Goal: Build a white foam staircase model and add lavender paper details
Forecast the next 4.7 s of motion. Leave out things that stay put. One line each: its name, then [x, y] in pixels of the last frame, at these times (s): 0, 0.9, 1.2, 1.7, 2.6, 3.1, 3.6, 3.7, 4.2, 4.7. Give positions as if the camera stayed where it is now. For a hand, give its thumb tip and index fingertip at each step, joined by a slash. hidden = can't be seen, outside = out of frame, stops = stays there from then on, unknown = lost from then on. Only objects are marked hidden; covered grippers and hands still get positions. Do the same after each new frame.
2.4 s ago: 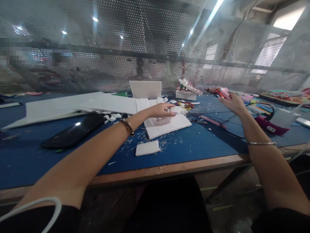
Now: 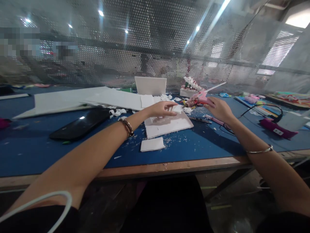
pink hot glue gun: [199, 98] [222, 110] [226, 112] stops
small white foam rectangle: [153, 144] [153, 144] [153, 144] [156, 138] [193, 135] [202, 104] [183, 106] [183, 106] [180, 107] [180, 107]
right hand: [205, 105]/[206, 103] [219, 109]/[228, 110] [179, 126]/[173, 125] [163, 136]/[159, 136] [197, 142]/[192, 132] [200, 111]/[197, 101] [182, 110]/[183, 102] [182, 111]/[183, 102] [184, 112]/[181, 105] [184, 112]/[180, 107]

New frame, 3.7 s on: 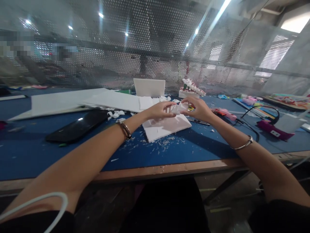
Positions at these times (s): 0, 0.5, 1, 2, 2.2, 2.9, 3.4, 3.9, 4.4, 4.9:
right hand: [181, 113]/[181, 104] [182, 114]/[179, 107] [182, 114]/[178, 109] [182, 115]/[178, 110] [182, 115]/[178, 110] [183, 116]/[180, 102] [179, 120]/[178, 99] [181, 117]/[180, 101] [183, 117]/[182, 101] [178, 115]/[174, 104]

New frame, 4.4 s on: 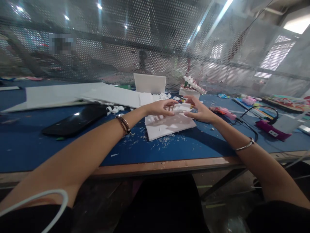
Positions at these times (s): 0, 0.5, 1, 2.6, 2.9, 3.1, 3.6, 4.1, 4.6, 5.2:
left hand: [175, 116]/[179, 103] [178, 117]/[180, 99] [177, 117]/[180, 102] [177, 117]/[179, 104] [176, 117]/[179, 105] [177, 117]/[179, 104] [176, 117]/[178, 105] [177, 114]/[178, 104] [179, 112]/[184, 104] [178, 112]/[185, 104]
right hand: [184, 114]/[184, 98] [179, 112]/[175, 101] [178, 113]/[174, 101] [179, 113]/[175, 105] [178, 114]/[177, 106] [178, 113]/[176, 106] [178, 113]/[175, 105] [187, 111]/[186, 98] [185, 110]/[185, 105] [187, 110]/[186, 105]

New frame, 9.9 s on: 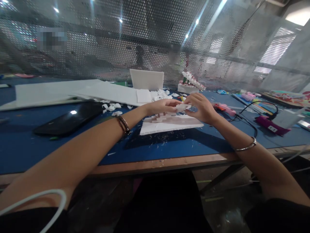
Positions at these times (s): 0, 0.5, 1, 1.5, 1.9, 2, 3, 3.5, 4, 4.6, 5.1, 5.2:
white foam staircase model: [171, 120] [171, 120] [171, 119] [170, 119] [170, 120] [170, 120] [177, 115] stops
left hand: [178, 112]/[184, 104] [177, 111]/[184, 104] [177, 111]/[185, 104] [177, 111]/[185, 103] [177, 112]/[185, 104] [177, 112]/[185, 105] [182, 108]/[185, 100] [182, 108]/[183, 103] [182, 107]/[183, 102] [183, 107]/[184, 102] [181, 108]/[186, 100] [180, 108]/[186, 99]
right hand: [185, 110]/[185, 106] [186, 108]/[184, 105] [185, 108]/[185, 105] [186, 108]/[185, 103] [186, 109]/[185, 106] [186, 110]/[185, 106] [190, 104]/[190, 101] stops

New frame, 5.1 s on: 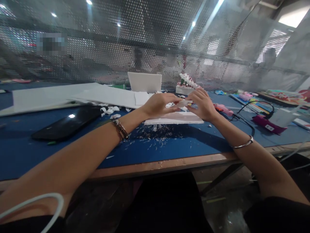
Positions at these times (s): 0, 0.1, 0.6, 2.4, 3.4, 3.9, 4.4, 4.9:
white foam staircase model: [174, 116] [174, 116] [174, 115] [179, 86] [186, 83] [181, 88] [179, 97] [180, 97]
small white foam rectangle: [184, 104] [184, 103] [181, 103] [187, 66] [192, 63] [187, 66] [184, 76] [185, 75]
left hand: [179, 110]/[183, 101] [178, 109]/[184, 100] [172, 109]/[177, 100] unknown
right hand: [187, 105]/[185, 102] [187, 105]/[186, 102] [187, 105]/[186, 102] [187, 101]/[183, 100] [196, 95]/[191, 94] [192, 99]/[189, 99] [190, 102]/[189, 101] [191, 102]/[190, 101]

